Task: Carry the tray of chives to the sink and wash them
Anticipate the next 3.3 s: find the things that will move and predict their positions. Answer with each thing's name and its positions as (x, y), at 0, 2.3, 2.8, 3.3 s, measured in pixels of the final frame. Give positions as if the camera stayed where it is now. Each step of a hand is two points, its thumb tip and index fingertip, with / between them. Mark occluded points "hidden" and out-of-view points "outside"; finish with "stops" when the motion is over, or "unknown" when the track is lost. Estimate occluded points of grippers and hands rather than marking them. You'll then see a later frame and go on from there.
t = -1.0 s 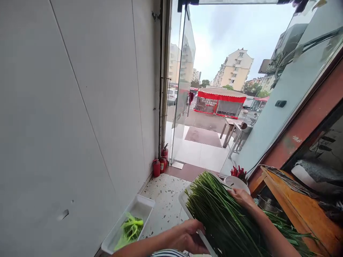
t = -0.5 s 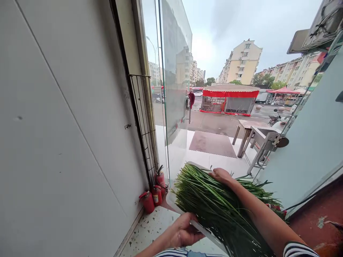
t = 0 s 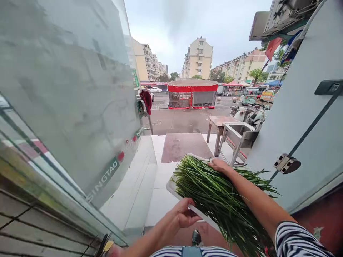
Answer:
white plastic tray: (210, 196) (244, 130) (240, 135) (240, 139)
bunch of green chives: (221, 200) (240, 127) (240, 132) (240, 135)
left hand: (194, 206)/(198, 203) (252, 125)/(253, 127) (254, 133)/(254, 135) (252, 134)/(251, 135)
right hand: (206, 165)/(211, 166) (236, 129)/(236, 128) (233, 131)/(234, 131) (237, 129)/(235, 130)

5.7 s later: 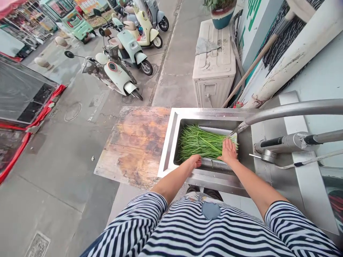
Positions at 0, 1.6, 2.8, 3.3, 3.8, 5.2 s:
bunch of green chives: (205, 143) (203, 141) (200, 143) (199, 141) (198, 140) (201, 144)
left hand: (202, 155)/(203, 158) (210, 150)/(210, 152) unknown
right hand: (214, 156)/(223, 141) (213, 147)/(221, 137) (227, 144)/(221, 147) unknown

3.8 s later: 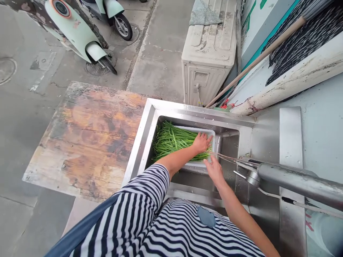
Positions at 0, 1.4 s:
bunch of green chives: (180, 143) (182, 151)
left hand: (210, 145)/(212, 137) (180, 172)/(178, 168)
right hand: (207, 163)/(212, 156) (222, 170)/(224, 169)

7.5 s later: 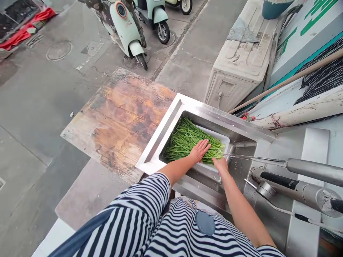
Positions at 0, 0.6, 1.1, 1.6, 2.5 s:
left hand: (202, 161)/(210, 145) (200, 157)/(207, 151) stops
right hand: (215, 154)/(218, 153) (219, 145)/(219, 145) (218, 145)/(220, 146) (213, 144)/(214, 147) (224, 140)/(225, 140)

